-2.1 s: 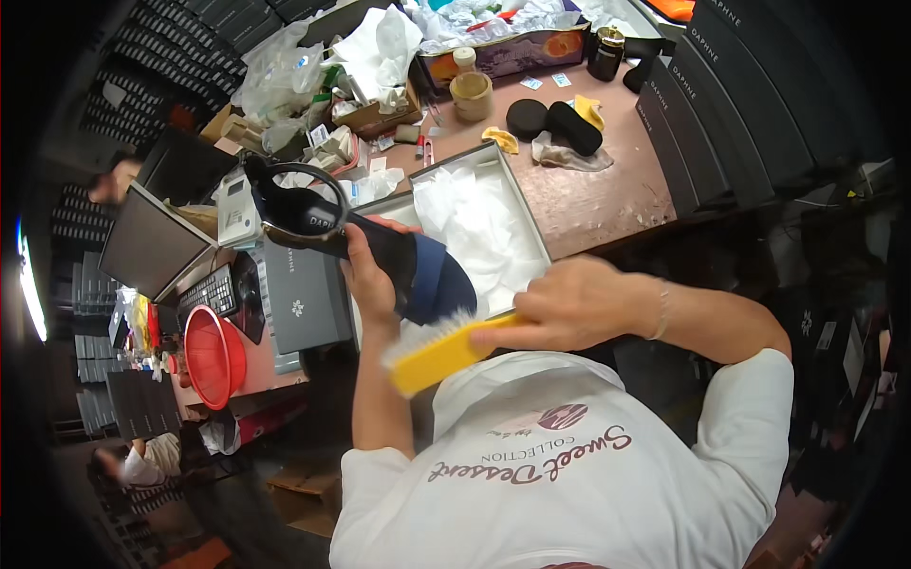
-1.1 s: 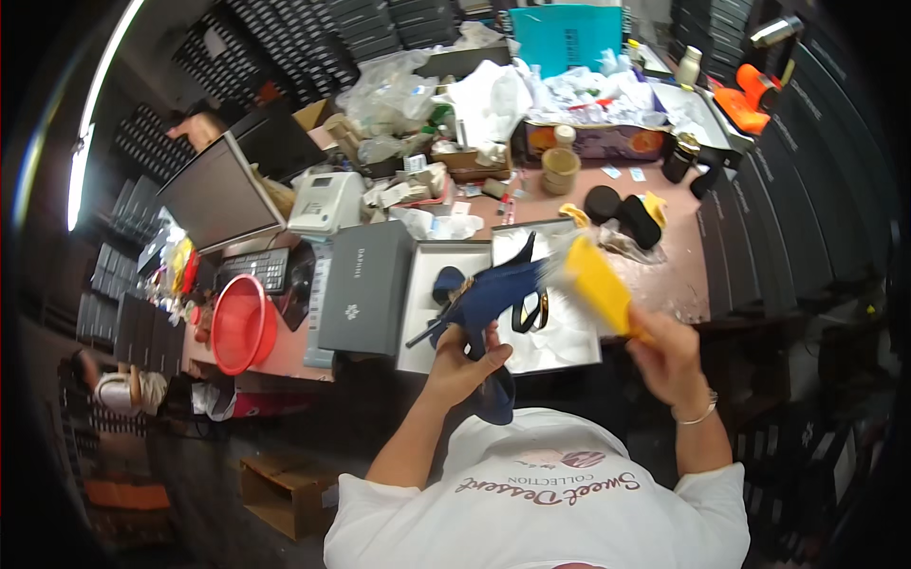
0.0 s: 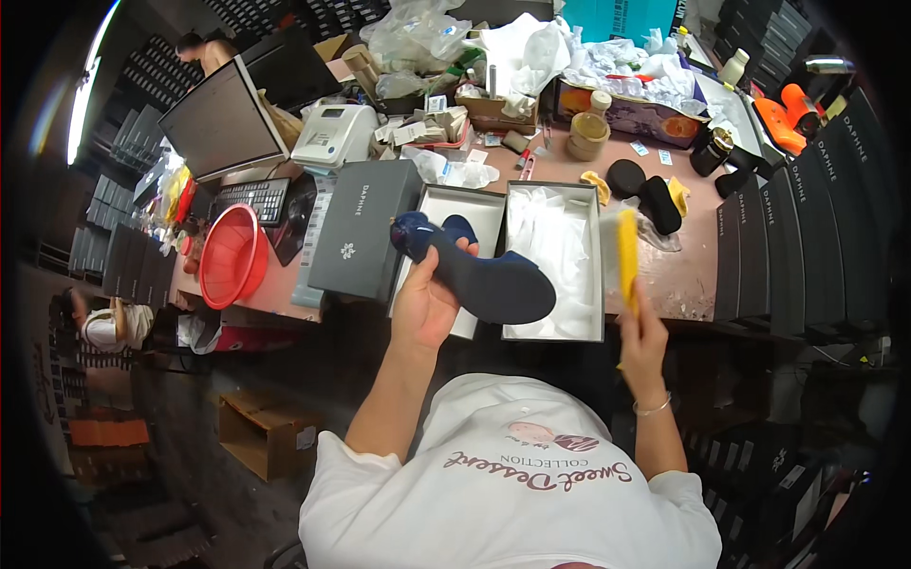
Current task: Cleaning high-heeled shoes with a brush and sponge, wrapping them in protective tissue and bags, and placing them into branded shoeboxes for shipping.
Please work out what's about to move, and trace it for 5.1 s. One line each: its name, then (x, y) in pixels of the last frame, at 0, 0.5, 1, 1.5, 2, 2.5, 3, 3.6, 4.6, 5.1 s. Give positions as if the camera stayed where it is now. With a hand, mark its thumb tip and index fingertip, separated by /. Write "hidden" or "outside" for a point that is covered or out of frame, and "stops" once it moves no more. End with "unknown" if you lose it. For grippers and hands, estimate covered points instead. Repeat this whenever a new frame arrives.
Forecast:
navy high-heeled sandal: (467, 270) (466, 273) (551, 293) (523, 221) (505, 256) (506, 268) (514, 310) (553, 264) stops
navy high-heeled sandal: (457, 229) (457, 229) (457, 229) (457, 229) (457, 229) (457, 229) (457, 229) (440, 260) (506, 310) (509, 321)
yellow shoe brush: (628, 263) (633, 228) (617, 253) stops
black oval sponge: (659, 205) (659, 205) (654, 195) (628, 189) (525, 334) (569, 330) (558, 290) (637, 247) (584, 245) (550, 244)
left hand: (429, 247)/(448, 239) (426, 250)/(449, 235) (531, 305)/(557, 298) (501, 199)/(534, 209) (484, 236)/(523, 247) (499, 301)/(515, 278) (501, 327)/(524, 306) (439, 305)/(423, 285) (511, 344)/(507, 342) (507, 363)/(504, 357)
right hand: (621, 312)/(627, 284) (632, 264)/(636, 246) (652, 209)/(666, 191) (622, 212)/(629, 184) (530, 333)/(524, 321) (583, 346)/(580, 322) (574, 306)/(573, 278) (636, 255)/(643, 235) (524, 283)/(526, 273) (515, 296)/(520, 290)

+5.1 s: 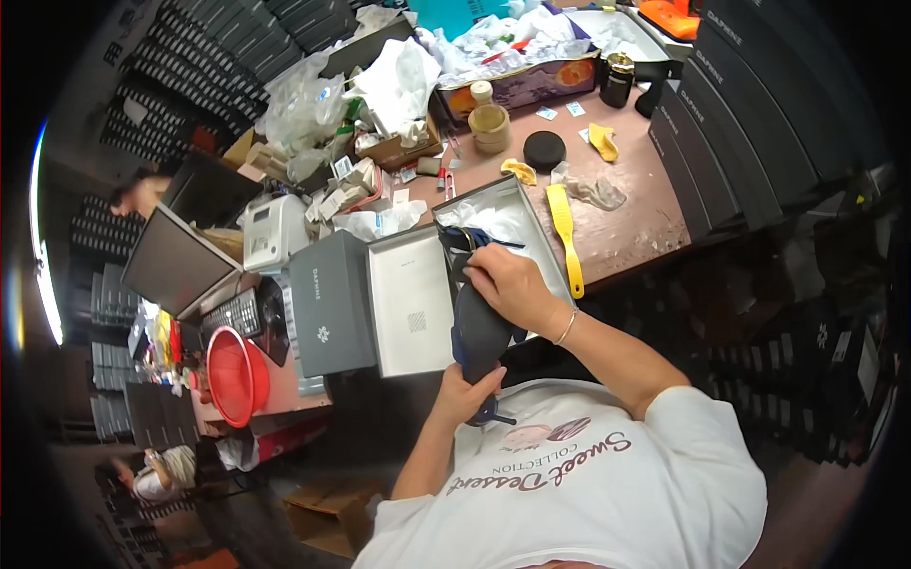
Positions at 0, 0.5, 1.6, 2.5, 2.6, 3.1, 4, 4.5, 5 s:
navy high-heeled sandal: (478, 341) (462, 340) (451, 297) (440, 273) (437, 271) (425, 278) (438, 298) (463, 347) (472, 361)
black oval sponge: (464, 266) (508, 236) (627, 169) (639, 175) (640, 175) (647, 179) stops
yellow cleaning sponge: (604, 142) (604, 142) (604, 142) (497, 80) (486, 80) (487, 96) (486, 97) (609, 158) (590, 162)
clear bottle with white cap: (485, 108) (485, 108) (485, 108) (485, 108) (485, 108) (481, 116) (484, 118) (583, 112) (571, 112)
left hand: (498, 378)/(494, 373) (484, 368)/(485, 356) (447, 312)/(472, 307) (460, 298)/(471, 290) (465, 296)/(470, 287) (452, 309)/(457, 293) (461, 324)/(469, 313) (484, 362)/(492, 349) (479, 390)/(502, 357)
right hand: (469, 319)/(470, 312) (507, 234)/(505, 224) (617, 155)/(626, 137) (498, 91)/(495, 82) (490, 88)/(482, 79) (484, 100)/(475, 81) (490, 107)/(476, 83) (623, 143)/(611, 142) (604, 148)/(590, 147)

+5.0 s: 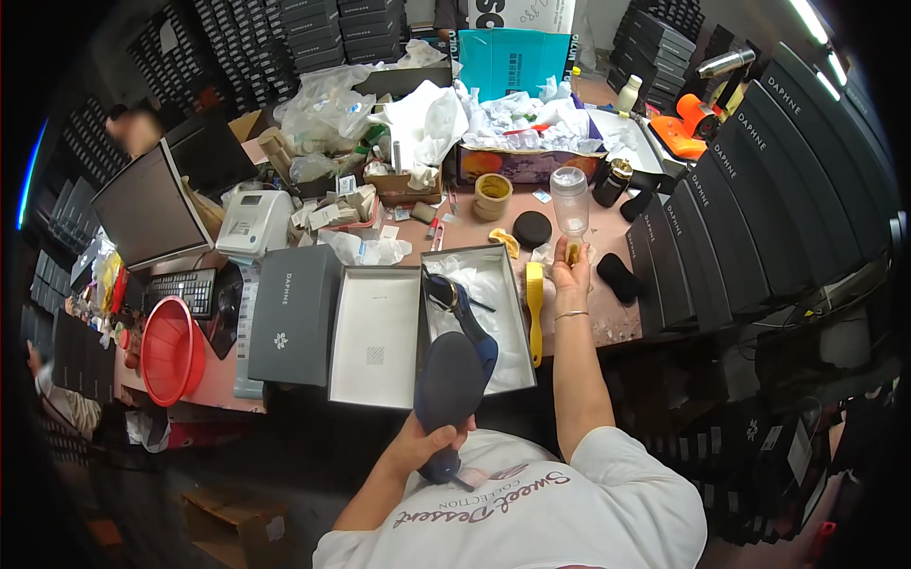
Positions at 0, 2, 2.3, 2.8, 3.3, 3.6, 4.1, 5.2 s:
navy high-heeled sandal: (447, 401) (500, 304) (573, 319) (548, 330) (428, 296) (417, 286) (441, 276) (420, 236)
yellow cleaning sponge: (574, 252) (473, 280) (542, 281) (502, 269) (417, 228) (412, 256) (446, 273) (492, 244)
clear bottle with white cap: (571, 203) (498, 179) stops
left hand: (450, 429)/(469, 404) (495, 370)/(490, 354) (540, 381)/(536, 363) (527, 384)/(525, 374) (461, 361)/(461, 350) (456, 344)/(454, 340) (460, 353)/(465, 346) (386, 270)/(445, 279)
right hand: (590, 242)/(577, 238) (478, 313)/(479, 299) (537, 323)/(538, 309) (494, 305)/(495, 293) (428, 275)/(428, 261) (423, 305)/(426, 291) (456, 322)/(455, 309) (500, 284)/(502, 284)

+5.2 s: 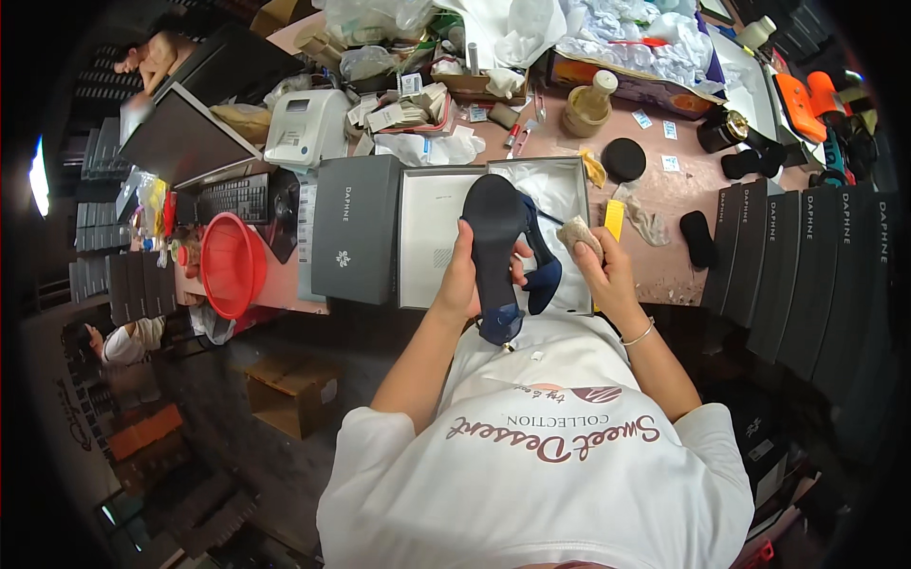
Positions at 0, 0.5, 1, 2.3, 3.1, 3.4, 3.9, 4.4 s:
navy high-heeled sandal: (539, 253) (539, 253) (529, 229) (533, 232) (529, 212) (515, 216) (554, 233) (566, 223)
navy high-heeled sandal: (494, 256) (435, 224) (432, 235) stops
black oval sponge: (696, 239) (696, 239) (696, 239) (696, 239) (621, 158) (565, 278) (547, 185) (576, 215)
yellow cleaning sponge: (576, 236) (597, 235) (608, 248) (651, 192) (640, 206) stops
left hand: (453, 220)/(518, 231) (475, 236)/(453, 228) (539, 233)/(536, 238) (472, 206)/(512, 199) (466, 200)/(500, 185) (463, 194)/(498, 183) (503, 208)/(536, 197) (545, 260)/(556, 249)
right hand: (576, 247)/(578, 242) (596, 246)/(596, 240) (609, 255)/(605, 252) (646, 206)/(651, 198) (623, 163)/(626, 146) (562, 288)/(551, 269) (530, 202)/(530, 183) (587, 235)/(577, 201)

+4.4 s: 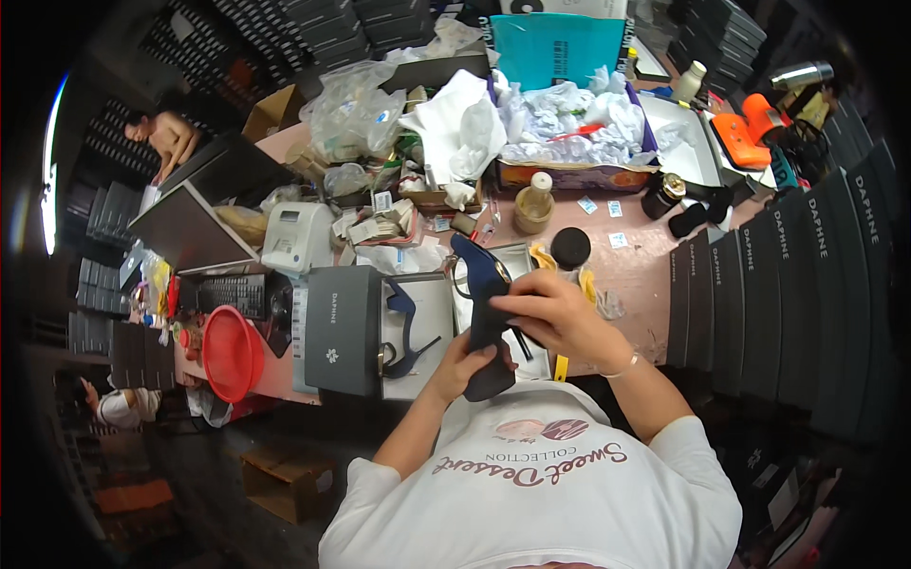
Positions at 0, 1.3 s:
navy high-heeled sandal: (485, 316) (591, 327)
black oval sponge: (501, 309) (603, 257)
left hand: (494, 347)/(506, 337) (584, 370)/(586, 348)
right hand: (520, 322)/(506, 296) (634, 311)/(606, 264)

